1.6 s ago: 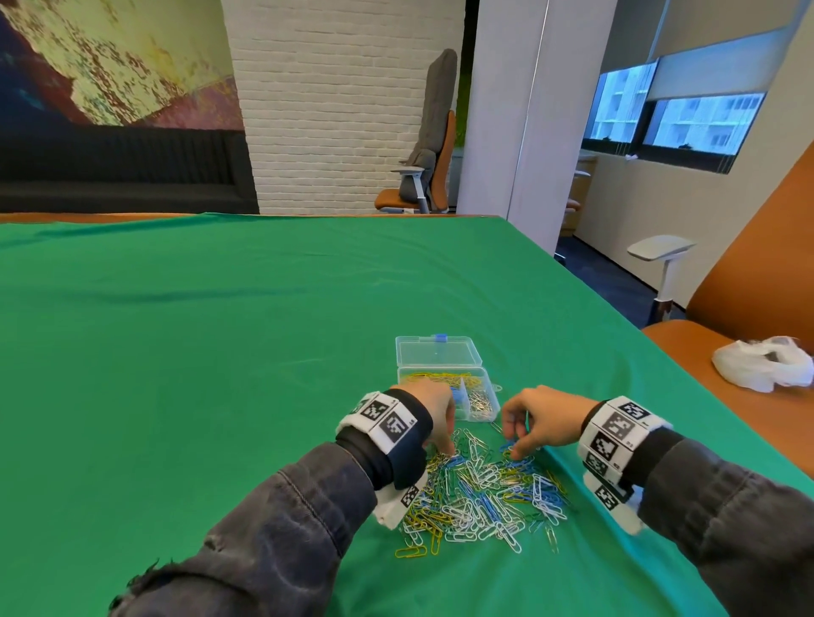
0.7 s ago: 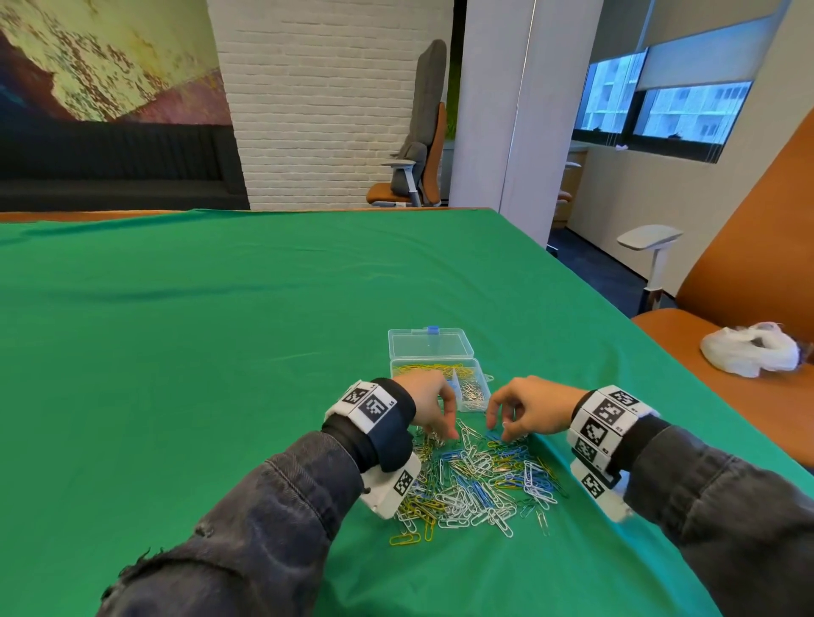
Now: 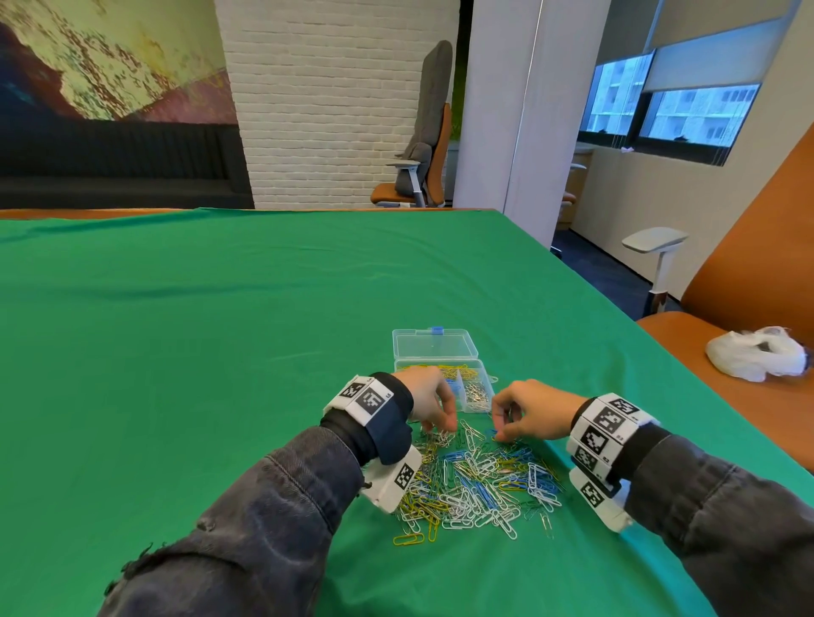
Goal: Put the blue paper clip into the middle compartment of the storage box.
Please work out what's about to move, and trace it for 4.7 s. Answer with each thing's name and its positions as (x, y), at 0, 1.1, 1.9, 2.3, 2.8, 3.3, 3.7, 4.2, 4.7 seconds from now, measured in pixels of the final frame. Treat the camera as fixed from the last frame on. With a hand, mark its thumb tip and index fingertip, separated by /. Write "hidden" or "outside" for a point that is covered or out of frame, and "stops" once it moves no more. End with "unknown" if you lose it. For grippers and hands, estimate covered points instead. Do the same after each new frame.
blue paper clip: (493, 433) (452, 369) (437, 383) hidden hidden hidden hidden hidden hidden
left hand: (455, 428)/(453, 428) (459, 444)/(455, 438) (433, 389)/(423, 365) (425, 382)/(417, 377) (421, 401)/(413, 393) (418, 399)/(407, 392) (413, 403)/(406, 396) (395, 477)/(390, 451) (405, 436)/(399, 429)
right hand: (495, 438)/(500, 432) (457, 370)/(452, 366) (438, 381)/(443, 380) (449, 366)/(453, 367) (453, 454)/(457, 442) (451, 377)/(456, 375) (463, 375)/(462, 373) (507, 395)/(508, 398) (478, 394)/(482, 401)

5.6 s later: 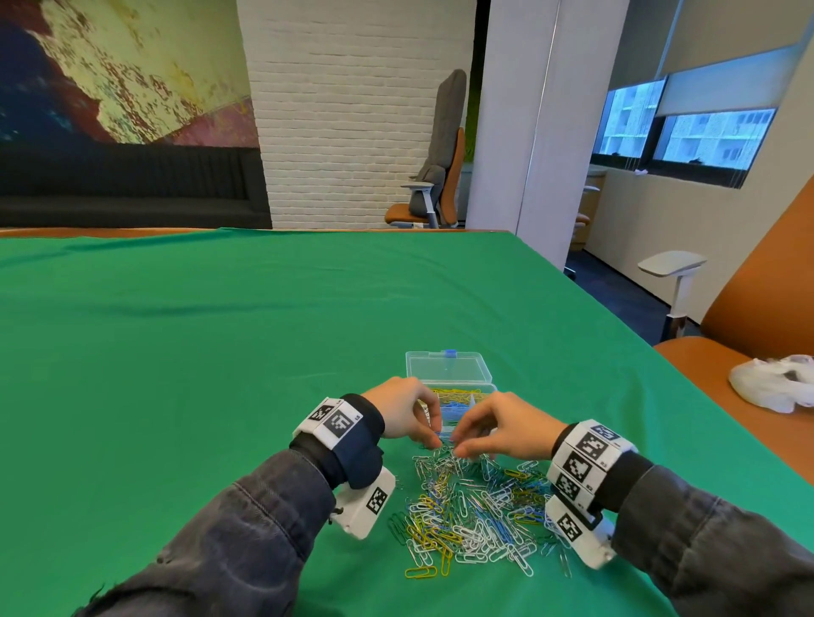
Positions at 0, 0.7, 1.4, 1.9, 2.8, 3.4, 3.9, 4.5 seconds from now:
blue paper clip: hidden hidden hidden hidden (437, 400) (462, 385) hidden hidden
left hand: (441, 446)/(438, 432) (434, 443)/(436, 426) (443, 430)/(444, 427) (447, 428)/(441, 428) (433, 390)/(431, 402) (432, 384)/(429, 394) (430, 385)/(426, 395) (430, 422)/(431, 416)
right hand: (452, 450)/(452, 443) (451, 443)/(458, 449) (456, 427)/(457, 425) (465, 423)/(468, 420) (431, 418)/(447, 399) (460, 389)/(468, 391) (443, 400)/(447, 402) (479, 413)/(480, 412)

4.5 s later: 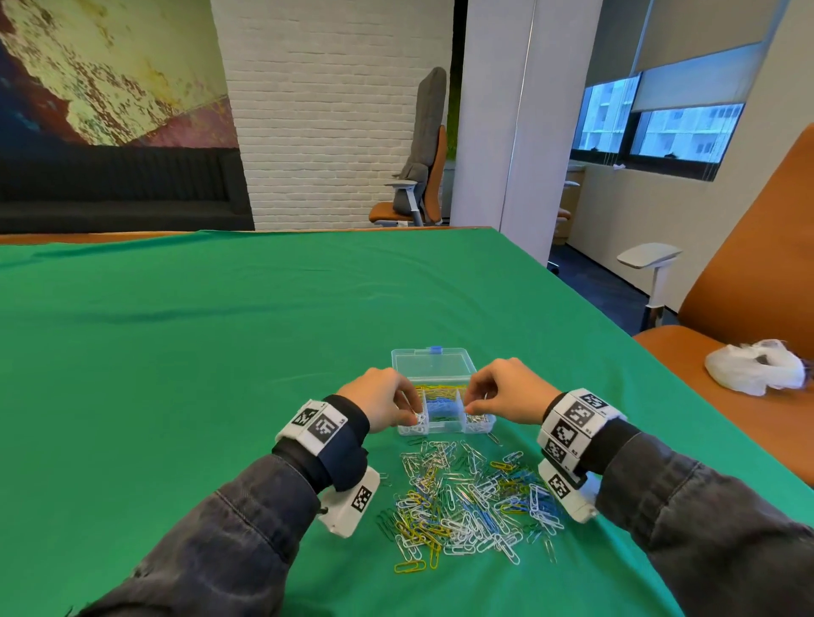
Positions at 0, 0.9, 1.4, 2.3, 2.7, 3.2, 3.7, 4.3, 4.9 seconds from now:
left hand: (416, 419)/(418, 413) (411, 436)/(425, 427) (418, 464)/(429, 441) (441, 485)/(437, 456) (446, 500)/(437, 483) (471, 472)/(456, 455) (455, 448)/(447, 446) (437, 402)/(439, 395) (448, 445)/(445, 435)
right hand: (465, 408)/(466, 407) (497, 453)/(495, 440) (482, 445)/(482, 450) (472, 473)/(468, 458) (472, 477)/(473, 468) (466, 457)/(471, 453) (466, 458)/(471, 454) (472, 437)/(477, 440) (473, 468)/(477, 462)

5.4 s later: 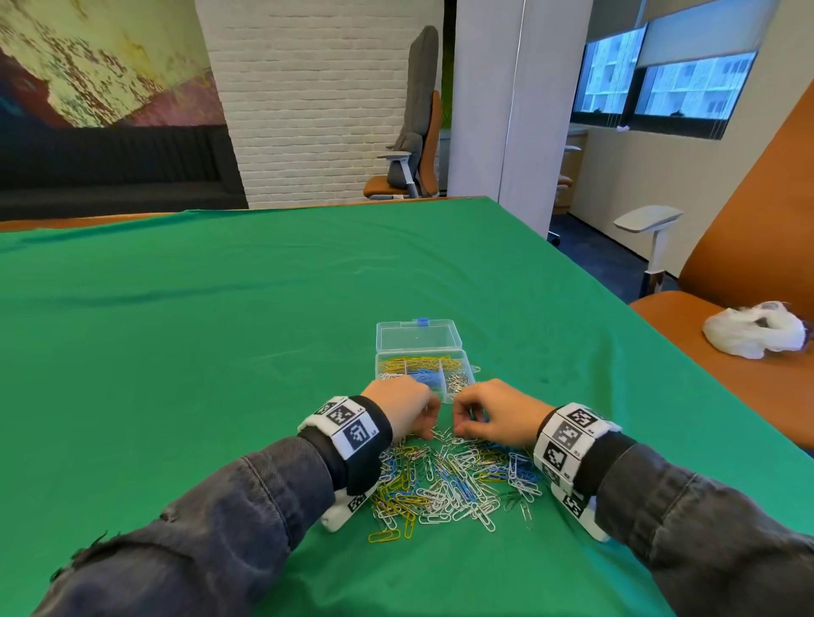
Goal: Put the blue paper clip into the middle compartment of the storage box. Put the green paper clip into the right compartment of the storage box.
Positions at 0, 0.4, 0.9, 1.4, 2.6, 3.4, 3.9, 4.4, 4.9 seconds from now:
left hand: (435, 429)/(431, 424) (433, 400)/(427, 398) (453, 358)/(448, 359) (433, 433)/(431, 412) (433, 388)/(436, 392) (470, 363)/(466, 364) (466, 373)/(465, 379) (456, 370)/(450, 369) (477, 413)/(461, 391)
right hand: (454, 431)/(460, 430) (458, 418)/(454, 418) (477, 391)/(472, 402) (449, 434)/(450, 420) (463, 388)/(469, 391) (473, 375)/(474, 375) (472, 372)/(476, 359) (480, 367)/(477, 372) (498, 360)/(494, 365)

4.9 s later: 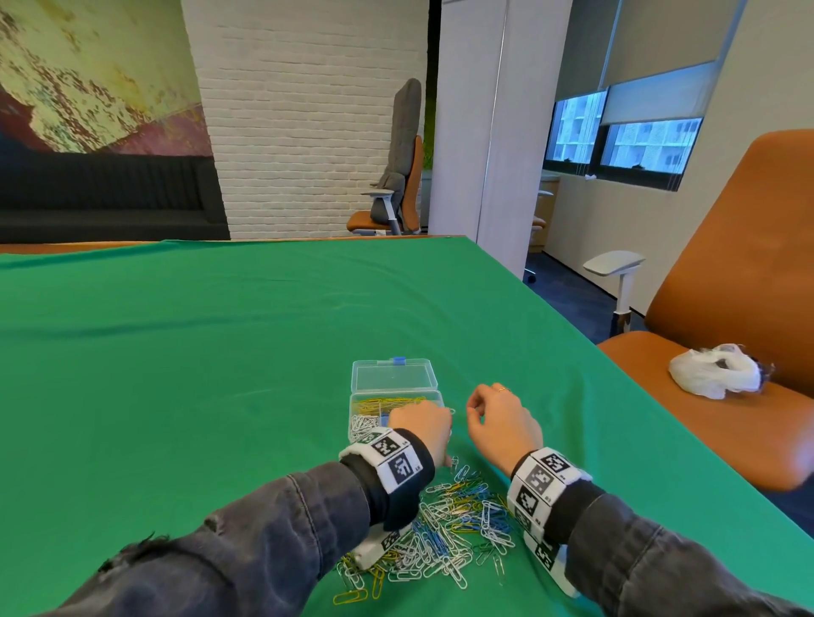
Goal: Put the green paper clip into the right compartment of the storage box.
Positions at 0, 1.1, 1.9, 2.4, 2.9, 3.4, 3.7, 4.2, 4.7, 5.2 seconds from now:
silver paper clip: hidden hidden hidden hidden hidden (406, 471) (421, 445) (441, 416) hidden hidden
left hand: (451, 458)/(436, 434) (437, 401)/(424, 407) (366, 474)/(365, 450) (390, 481)/(384, 459) (389, 457)/(386, 460) (419, 455)/(414, 430) (418, 444)/(419, 427) (384, 469)/(381, 464) (376, 470)/(383, 471) (385, 477)/(383, 466)
right hand: (472, 403)/(468, 408) (470, 410)/(462, 414) (423, 454)/(430, 461) (426, 457)/(433, 465) (426, 458)/(435, 467) (409, 471)/(417, 451) (419, 452)/(426, 447) (449, 415)/(439, 415) (445, 422)/(435, 422) (445, 423)/(435, 427)

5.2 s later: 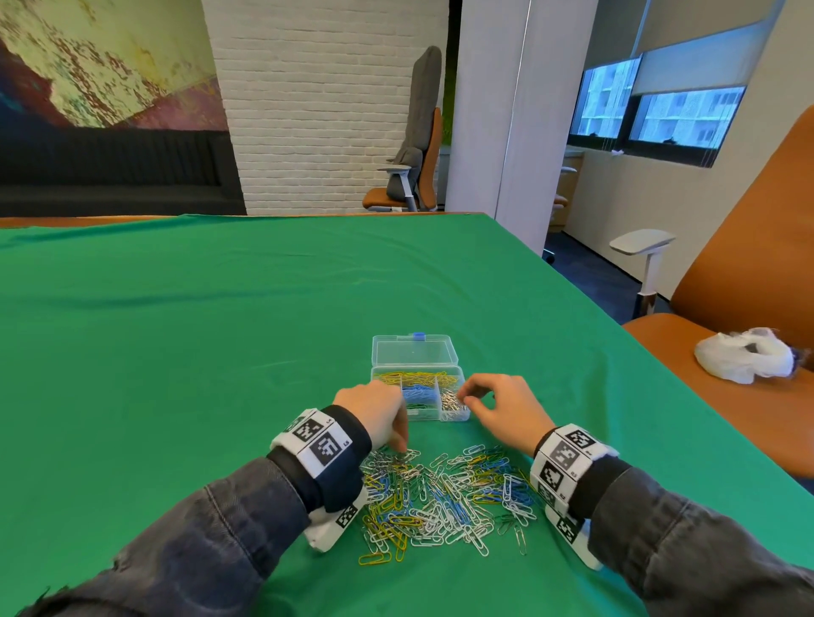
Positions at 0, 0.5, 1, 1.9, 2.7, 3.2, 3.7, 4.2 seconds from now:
left hand: (406, 447)/(405, 438) (414, 461)/(410, 449) (431, 419)/(423, 413) (441, 380)/(432, 384) (410, 470)/(410, 444) (424, 468)/(418, 442) (413, 475)/(411, 466) (422, 449)/(415, 439)
right hand: (467, 397)/(456, 402) (458, 404)/(452, 406) (442, 408)/(439, 407) (435, 395)/(437, 388) (464, 464)/(461, 455) (435, 480)/(438, 472) (442, 455)/(440, 449) (456, 386)/(455, 386)

